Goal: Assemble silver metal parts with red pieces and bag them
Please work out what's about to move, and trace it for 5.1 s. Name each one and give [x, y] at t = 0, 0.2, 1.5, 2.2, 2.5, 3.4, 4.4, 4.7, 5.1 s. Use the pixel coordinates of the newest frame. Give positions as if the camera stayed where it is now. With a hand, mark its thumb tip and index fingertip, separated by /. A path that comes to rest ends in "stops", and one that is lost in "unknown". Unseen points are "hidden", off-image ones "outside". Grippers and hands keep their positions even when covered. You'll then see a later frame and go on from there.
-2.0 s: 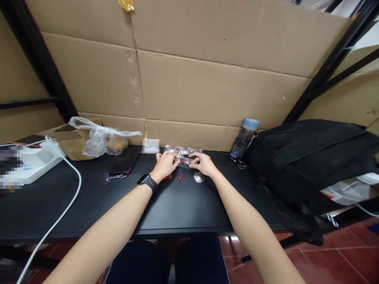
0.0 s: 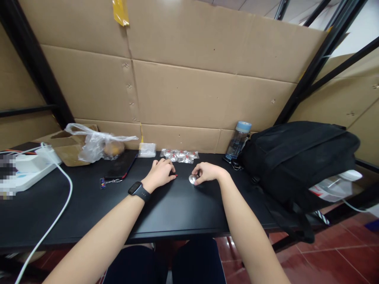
silver metal disc: [194, 179] [194, 179] [183, 161] [183, 162] [182, 163] [183, 164] [183, 172] stops
small red piece: [175, 176] [176, 175] [177, 162] [179, 162] [179, 161] [181, 165] [184, 169] [184, 169] hidden
silver metal disc: hidden hidden [194, 180] [194, 180] [194, 180] [194, 180] [194, 177] [193, 171] [184, 162]
small red piece: hidden hidden hidden hidden hidden hidden [165, 178] [170, 165] [172, 161]
left hand: [174, 176]/[174, 174] [175, 173]/[173, 176] [177, 162]/[177, 162] [177, 162]/[179, 162] [177, 162]/[178, 162] [182, 170]/[181, 167] [167, 174]/[165, 177] [172, 164]/[172, 166] [174, 161]/[175, 158]
right hand: [196, 186]/[192, 176] [196, 186]/[192, 176] [180, 168]/[180, 159] [180, 168]/[181, 160] [179, 168]/[179, 161] [184, 163]/[183, 164] [195, 185]/[191, 173] [192, 179]/[188, 169] [181, 170]/[181, 159]

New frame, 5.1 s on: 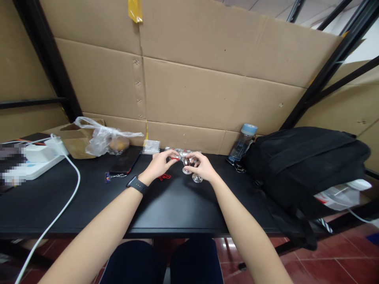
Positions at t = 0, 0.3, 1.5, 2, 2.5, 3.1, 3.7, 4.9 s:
silver metal disc: [187, 170] [187, 170] [187, 170] [187, 170] [187, 170] [186, 168] [185, 167] [183, 161]
silver metal disc: [189, 161] [184, 159] [184, 160] [181, 164] [182, 163] [180, 165] [178, 164] [181, 161]
small red piece: [176, 159] [178, 158] [183, 162] [183, 168] [187, 164] [182, 167] [177, 162] hidden
left hand: [178, 160]/[179, 157] [180, 158]/[182, 159] [183, 162]/[183, 162] [183, 172]/[185, 162] [185, 170]/[185, 162] [183, 170]/[182, 169] [178, 162]/[179, 163] [181, 161]/[180, 160]
right hand: [185, 168]/[186, 158] [181, 165]/[184, 155] [185, 163]/[185, 165] [186, 167]/[185, 168] [190, 163]/[191, 165] [184, 167]/[184, 167] [186, 167]/[185, 167] [184, 159]/[185, 156]

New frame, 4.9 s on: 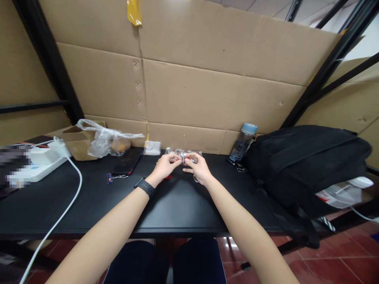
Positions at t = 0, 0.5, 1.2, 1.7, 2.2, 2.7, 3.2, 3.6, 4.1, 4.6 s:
silver metal disc: [184, 161] [190, 159] [198, 156] [202, 156] [200, 157] [195, 163] [196, 166] [195, 166] [192, 165] [186, 167]
silver metal disc: [182, 161] [189, 159] [197, 156] [200, 156] [199, 157] [194, 163] [195, 166] [194, 166] [192, 165] [186, 167]
small clear plastic bag: hidden hidden [153, 147] [157, 145] [182, 168] stops
left hand: [182, 161]/[181, 161] [173, 155]/[174, 153] [154, 155]/[156, 156] [162, 150]/[164, 151] [183, 174]/[183, 173] [177, 179]/[186, 175] [176, 180]/[182, 177] [180, 184]/[187, 173] [181, 180]/[186, 172] [181, 180]/[186, 174]
right hand: [185, 159]/[186, 156] [187, 161]/[187, 154] [195, 156]/[196, 150] [197, 156]/[198, 150] [194, 159]/[195, 153] [190, 170]/[191, 164] [190, 171]/[191, 166] [189, 171]/[191, 165] [186, 171]/[189, 167] [190, 171]/[187, 170]

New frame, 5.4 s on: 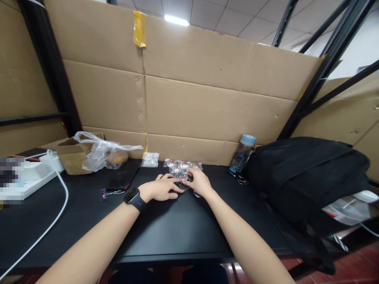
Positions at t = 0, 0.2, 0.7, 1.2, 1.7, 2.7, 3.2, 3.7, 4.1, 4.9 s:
silver metal disc: [187, 181] [184, 183] [184, 181] [183, 180] [182, 177] [182, 176] [182, 176] [172, 173] [181, 175] [181, 175]
silver metal disc: [186, 181] [183, 183] [183, 181] [182, 180] [181, 177] [181, 176] [181, 176] [172, 173] [181, 175] [181, 175]
small clear plastic bag: [183, 185] [182, 186] [181, 185] [181, 181] [181, 177] [181, 176] [181, 176] [172, 173] [181, 175] [181, 175]
left hand: [176, 197]/[184, 194] [173, 198]/[182, 196] [169, 187]/[179, 185] [174, 180]/[174, 181] [174, 178]/[173, 177] [175, 175]/[175, 177] [175, 176]/[176, 177] [166, 175]/[166, 175] [176, 175]/[174, 178] [167, 190]/[166, 192]
right hand: [185, 183]/[187, 176] [184, 182]/[187, 176] [182, 184]/[185, 181] [186, 182]/[186, 183] [190, 178]/[188, 170] [187, 179]/[184, 174] [187, 179]/[185, 174] [191, 179]/[188, 174] [194, 180]/[192, 178] [200, 197]/[194, 188]

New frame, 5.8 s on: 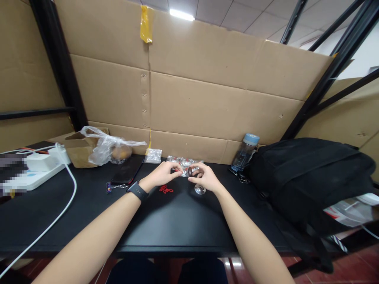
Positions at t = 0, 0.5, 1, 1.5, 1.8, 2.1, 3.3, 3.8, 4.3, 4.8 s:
silver metal disc: [193, 171] [189, 169] [188, 169] [186, 168] [186, 168] [187, 168] [185, 181] stops
small red piece: [180, 172] [183, 168] [184, 168] [185, 168] [185, 169] [186, 169] [186, 179] stops
silver metal disc: [200, 189] [200, 189] [200, 189] [200, 189] [200, 189] [200, 189] [200, 190] [199, 178] [189, 167] [188, 168]
small red piece: hidden hidden hidden hidden hidden hidden [173, 191] [180, 176] [184, 168] [184, 169]
left hand: [183, 173]/[183, 175] [184, 169]/[184, 170] [185, 169]/[186, 170] [185, 168]/[185, 169] [185, 169]/[186, 169] [186, 169]/[186, 169] [173, 193]/[172, 192] [183, 180]/[181, 177] [184, 168]/[185, 169] [185, 170]/[186, 172]
right hand: [189, 180]/[189, 168] [185, 178]/[187, 165] [185, 177]/[191, 166] [187, 172]/[188, 172] [187, 172]/[188, 172] [188, 172]/[188, 173] [193, 192]/[192, 180] [197, 187]/[194, 178] [186, 175]/[190, 164] [185, 176]/[188, 166]

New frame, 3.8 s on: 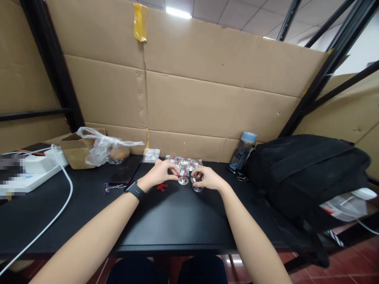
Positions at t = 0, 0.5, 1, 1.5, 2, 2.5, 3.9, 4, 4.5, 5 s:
silver metal disc: [196, 177] [186, 166] [184, 167] [184, 168] [180, 168] [180, 169] [173, 180] [173, 181] [172, 181] [173, 177]
small red piece: [178, 175] [181, 167] [181, 168] [182, 168] [180, 169] [182, 171] [174, 177] [175, 178] hidden hidden
left hand: [181, 179]/[178, 176] [181, 167]/[182, 168] [182, 169]/[183, 171] [181, 169]/[182, 172] [179, 168]/[179, 171] [181, 171]/[181, 173] [174, 177]/[175, 178] [176, 180]/[177, 179] [173, 178]/[173, 181] [174, 174]/[174, 175]
right hand: [194, 186]/[191, 177] [183, 174]/[187, 163] [181, 175]/[185, 165] [181, 175]/[185, 168] [183, 171]/[183, 170] [185, 172]/[184, 174] [192, 180]/[190, 179] [192, 180]/[190, 178] [184, 181]/[180, 178] [186, 178]/[186, 180]

